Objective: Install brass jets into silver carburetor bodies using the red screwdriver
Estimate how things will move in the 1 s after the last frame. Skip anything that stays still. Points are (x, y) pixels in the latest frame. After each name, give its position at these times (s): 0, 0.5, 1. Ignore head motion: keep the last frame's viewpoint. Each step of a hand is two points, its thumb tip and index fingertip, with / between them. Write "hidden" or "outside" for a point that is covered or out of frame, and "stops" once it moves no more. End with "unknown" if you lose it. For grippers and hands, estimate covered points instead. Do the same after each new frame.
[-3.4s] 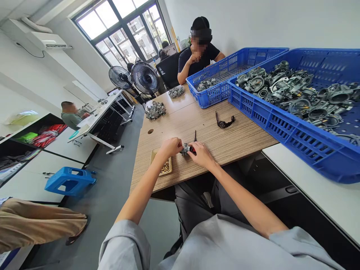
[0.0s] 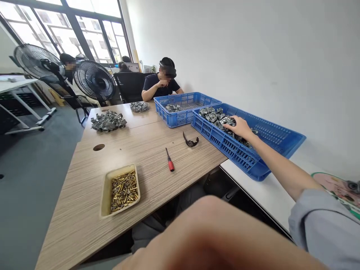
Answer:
silver carburetor body: (229, 122) (235, 118) (212, 124)
right hand: (224, 126)/(228, 119) (235, 107)/(235, 116) (212, 110)/(200, 121)

